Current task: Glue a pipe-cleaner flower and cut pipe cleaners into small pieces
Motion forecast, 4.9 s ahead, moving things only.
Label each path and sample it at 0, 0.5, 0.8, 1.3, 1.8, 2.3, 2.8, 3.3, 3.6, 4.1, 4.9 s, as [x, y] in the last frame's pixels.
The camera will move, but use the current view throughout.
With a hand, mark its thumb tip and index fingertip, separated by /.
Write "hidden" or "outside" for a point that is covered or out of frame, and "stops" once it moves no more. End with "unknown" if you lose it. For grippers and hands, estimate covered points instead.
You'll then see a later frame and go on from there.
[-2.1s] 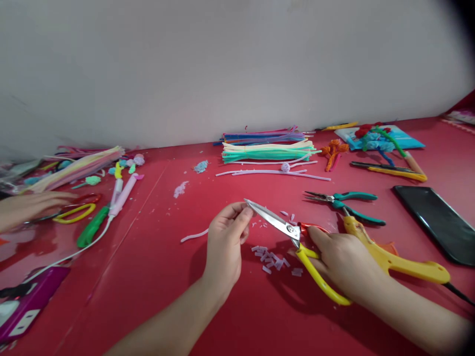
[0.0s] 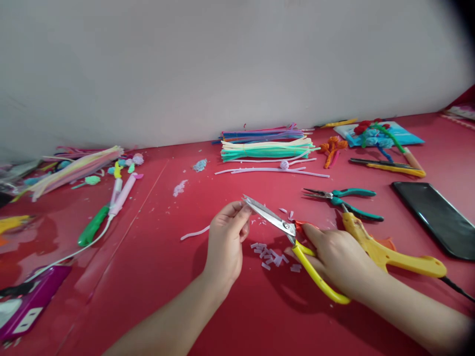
yellow and red handled scissors: [292, 233] [293, 232] [308, 225] [315, 220] [298, 228] [291, 235] [291, 237] [291, 237] [293, 235] [315, 221] [291, 234]
small lilac pipe-cleaner piece: [246, 202] [245, 202] [277, 221] [295, 242] [274, 219] [246, 204] [245, 203] [244, 203] [249, 205] [296, 241] [248, 203]
left hand: [252, 211]/[252, 211] [251, 209]/[251, 210] [274, 222]/[276, 223] [295, 242]/[296, 249] [276, 226]/[272, 226] [251, 213]/[250, 214] [250, 212]/[250, 214] [250, 212]/[249, 215] [254, 212]/[252, 214] [296, 244]/[295, 247] [254, 213]/[254, 212]
right hand: [297, 249]/[311, 247] [298, 247]/[313, 248] [298, 237]/[304, 242] [302, 242]/[306, 248] [299, 245]/[309, 243] [297, 250]/[308, 246] [298, 252]/[311, 250] [296, 252]/[312, 253] [296, 248]/[311, 250] [303, 242]/[305, 248] [298, 251]/[311, 248]

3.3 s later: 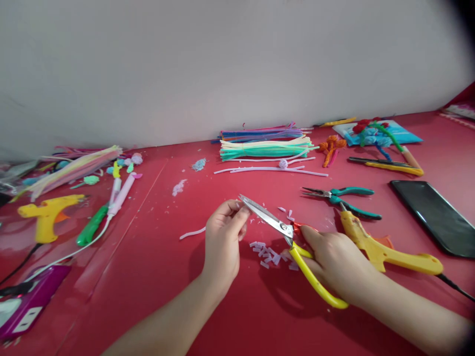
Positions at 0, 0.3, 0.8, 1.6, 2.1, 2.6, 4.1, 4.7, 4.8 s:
yellow and red handled scissors: [289, 235] [291, 233] [313, 220] [290, 233] [290, 232] [291, 233] [299, 228] [311, 219] [308, 211]
small lilac pipe-cleaner piece: [243, 202] [248, 203] [294, 239] [246, 202] [247, 203] [245, 201] [263, 209] hidden hidden
left hand: [248, 211]/[247, 213] [252, 211]/[250, 212] [294, 242]/[293, 246] [252, 212]/[252, 211] [252, 213]/[253, 214] [247, 209]/[248, 209] [264, 217]/[264, 218] [277, 230]/[276, 240] [269, 223]/[265, 235]
right hand: [295, 250]/[310, 251] [295, 246]/[309, 248] [301, 241]/[303, 246] [296, 249]/[309, 247] [296, 248]/[308, 244] [297, 248]/[309, 245] [298, 239]/[308, 243] [310, 231]/[315, 235] [312, 223]/[317, 226]

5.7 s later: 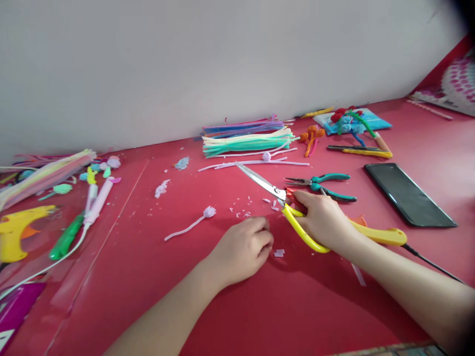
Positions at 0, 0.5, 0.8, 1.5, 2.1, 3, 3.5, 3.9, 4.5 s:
yellow and red handled scissors: [284, 201] [287, 223] [293, 219] [286, 222] [280, 227] [276, 222] [275, 223] [276, 222] [292, 202]
small lilac pipe-cleaner piece: hidden [274, 233] [275, 236] [274, 236] [271, 231] [227, 196] [226, 195] [225, 195] [274, 229]
left hand: [268, 246]/[274, 250] [273, 231]/[270, 223] [276, 240]/[274, 230] [271, 239]/[275, 240] [270, 233]/[272, 232] [229, 204]/[230, 203] [229, 204]/[229, 201] [229, 203]/[230, 201] [273, 227]/[277, 237]
right hand: [290, 214]/[297, 212] [281, 238]/[281, 239] [284, 235]/[285, 237] [281, 234]/[286, 237] [279, 237]/[287, 238] [281, 235]/[291, 229] [280, 236]/[291, 231] [280, 235]/[295, 234] [279, 224]/[282, 233]

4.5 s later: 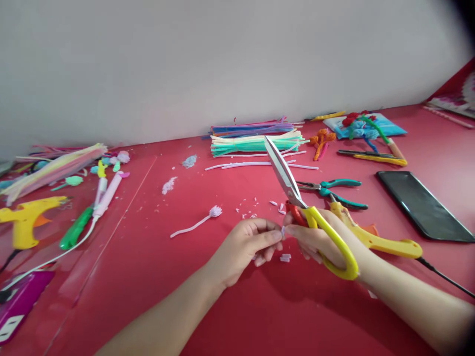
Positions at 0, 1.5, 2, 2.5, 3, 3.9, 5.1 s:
yellow and red handled scissors: [303, 206] [282, 226] [282, 226] [299, 218] [298, 220] [282, 224] [288, 222]
small lilac pipe-cleaner piece: [283, 232] [235, 196] [235, 196] [276, 226] [283, 237] [236, 197] [254, 204]
left hand: [283, 231]/[285, 242] [239, 204]/[242, 204] [238, 205]/[242, 204] [276, 226]/[279, 234] [285, 238]/[284, 245] [239, 206]/[240, 208] [255, 211]/[257, 212]
right hand: [289, 228]/[291, 237] [286, 240]/[302, 238] [287, 239]/[303, 239] [290, 231]/[290, 235] [291, 238]/[297, 241] [287, 238]/[298, 231] [286, 233]/[296, 236]

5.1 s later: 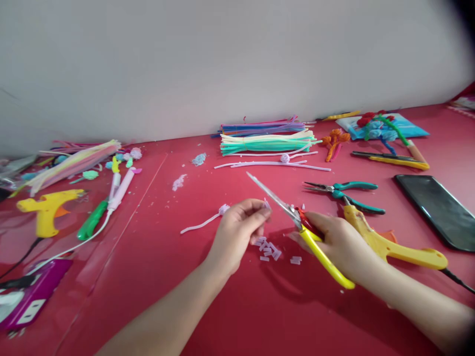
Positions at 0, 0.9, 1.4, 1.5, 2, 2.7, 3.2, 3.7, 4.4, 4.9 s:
yellow and red handled scissors: [299, 223] [302, 222] [292, 226] [292, 226] [292, 227] [301, 224] [320, 213] [304, 222] [289, 229] [290, 229]
small lilac pipe-cleaner piece: [266, 204] [280, 217] [249, 195] [248, 195] [247, 195] [266, 203] [296, 235] [281, 216] [245, 194] [245, 194]
left hand: [267, 211]/[269, 212] [281, 223]/[279, 224] [251, 205]/[251, 203] [251, 205]/[251, 203] [251, 203]/[252, 202] [266, 211]/[269, 211] [294, 235]/[296, 244] [280, 222]/[277, 222] [251, 205]/[251, 205] [250, 204]/[249, 200]
right hand: [298, 235]/[307, 238] [297, 237]/[310, 240] [297, 241]/[310, 236] [297, 241]/[311, 236] [297, 242]/[313, 242] [297, 238]/[308, 240] [304, 233]/[312, 243] [299, 237]/[314, 239] [294, 244]/[309, 244] [294, 244]/[311, 243]

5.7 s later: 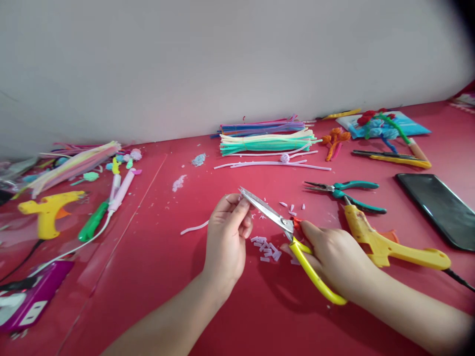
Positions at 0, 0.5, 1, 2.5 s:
yellow and red handled scissors: [290, 231] [292, 229] [291, 229] [319, 203]
left hand: [249, 205]/[248, 205] [249, 205]/[248, 204] [248, 204]/[247, 202] [270, 212]/[272, 215]
right hand: [294, 246]/[310, 247] [294, 243]/[311, 245] [294, 244]/[309, 242] [312, 214]/[327, 221]

